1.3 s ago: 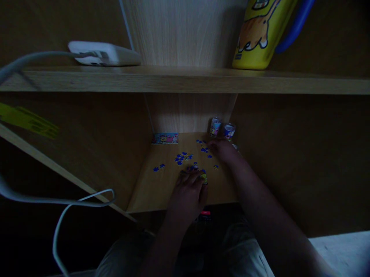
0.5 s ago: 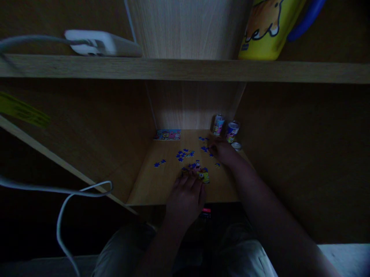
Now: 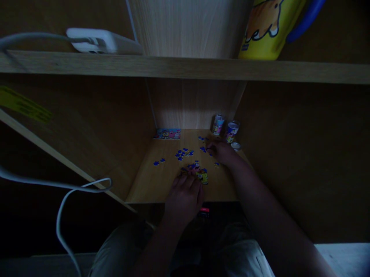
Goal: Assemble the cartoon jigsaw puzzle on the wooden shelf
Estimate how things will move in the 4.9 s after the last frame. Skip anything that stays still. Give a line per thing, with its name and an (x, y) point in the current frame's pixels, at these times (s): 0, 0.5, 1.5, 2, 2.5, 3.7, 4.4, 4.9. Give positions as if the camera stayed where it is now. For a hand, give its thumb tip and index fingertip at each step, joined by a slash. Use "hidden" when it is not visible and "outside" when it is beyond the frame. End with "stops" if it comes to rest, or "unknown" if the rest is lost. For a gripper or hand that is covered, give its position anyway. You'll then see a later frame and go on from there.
blue and white puzzle piece: (207, 146) (204, 149) (197, 163) stops
small blue puzzle piece: (217, 164) (217, 164) (217, 164) (217, 164) (217, 164) (217, 164) (216, 164) (212, 158)
right hand: (208, 150)/(208, 149) (203, 149)/(201, 147) (198, 164)/(199, 162) (199, 163)/(200, 162) (199, 159)/(200, 159) (236, 159)/(240, 154) (217, 165)/(218, 167) (211, 158)/(211, 159)

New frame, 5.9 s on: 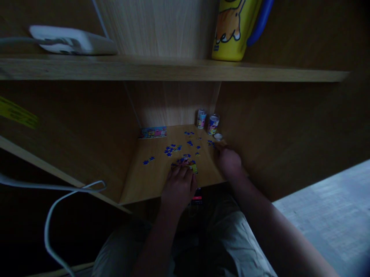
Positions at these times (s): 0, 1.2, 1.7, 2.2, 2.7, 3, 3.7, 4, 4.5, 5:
right hand: (217, 151)/(216, 149) (218, 152)/(212, 147) (214, 152)/(209, 151) (214, 151)/(211, 150) (212, 151)/(212, 152) (207, 156)/(206, 158) (206, 157)/(202, 153) (213, 156)/(209, 150) (214, 153)/(210, 151) (205, 157)/(206, 157)

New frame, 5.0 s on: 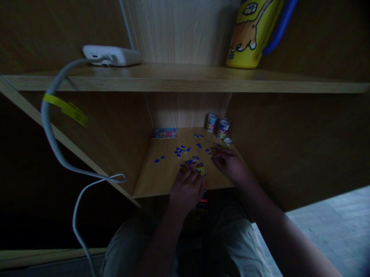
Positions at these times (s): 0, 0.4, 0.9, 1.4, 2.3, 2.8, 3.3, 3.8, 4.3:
blue puzzle edge piece: (213, 158) (211, 161) (210, 160) (211, 162) (210, 164) (209, 164) (204, 161) stops
right hand: (214, 160)/(214, 160) (213, 161)/(215, 163) (211, 162)/(211, 160) (213, 162)/(209, 161) (212, 164)/(209, 163) (211, 165)/(207, 162) (206, 161)/(205, 162) (201, 161)/(200, 162) (202, 161)/(200, 163)

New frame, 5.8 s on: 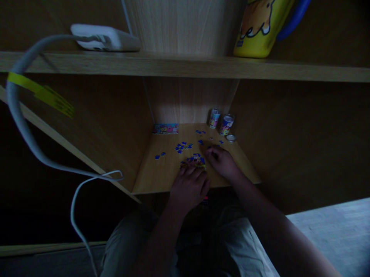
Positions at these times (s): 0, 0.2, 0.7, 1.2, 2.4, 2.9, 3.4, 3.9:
blue and yellow puzzle piece: (184, 143) (184, 143) (184, 143) (184, 143) (184, 143) (183, 143) (198, 147) (199, 155)
left hand: (208, 181)/(208, 176) (208, 181)/(208, 176) (208, 181)/(209, 174) (184, 164)/(185, 163) (192, 170)/(195, 165) (201, 175)/(203, 167) (210, 183)/(203, 162) (210, 183)/(205, 162)

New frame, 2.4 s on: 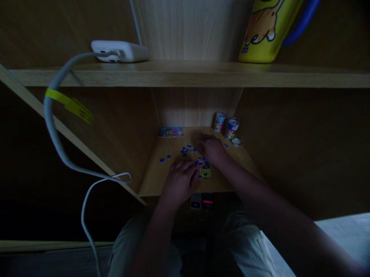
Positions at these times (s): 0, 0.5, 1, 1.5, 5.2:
blue and yellow puzzle piece: (189, 146) (188, 146) (203, 151) (205, 159) hidden
left hand: (198, 174)/(201, 168) (206, 179)/(209, 171) (215, 187)/(208, 166) (215, 188)/(210, 166) (165, 170)/(160, 165)

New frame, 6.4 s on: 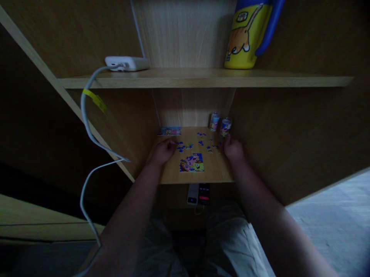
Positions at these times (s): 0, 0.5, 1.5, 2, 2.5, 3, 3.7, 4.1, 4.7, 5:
blue and pink puzzle piece: hidden hidden (203, 135) (203, 135) (203, 135) (202, 135) (206, 140) (205, 141) (198, 149) (197, 154)
left hand: (175, 145)/(175, 146) (176, 145)/(176, 147) (158, 140)/(162, 139) (164, 140)/(168, 141) (167, 141)/(170, 142) (170, 142)/(172, 144) stops
right hand: (226, 133)/(221, 143) (225, 134)/(220, 145) (226, 133)/(221, 144) (213, 142)/(211, 144) (206, 151)/(199, 149) (206, 140)/(202, 137) (207, 141)/(206, 141) (207, 142)/(206, 142) (197, 150)/(198, 149) (197, 156)/(198, 155)

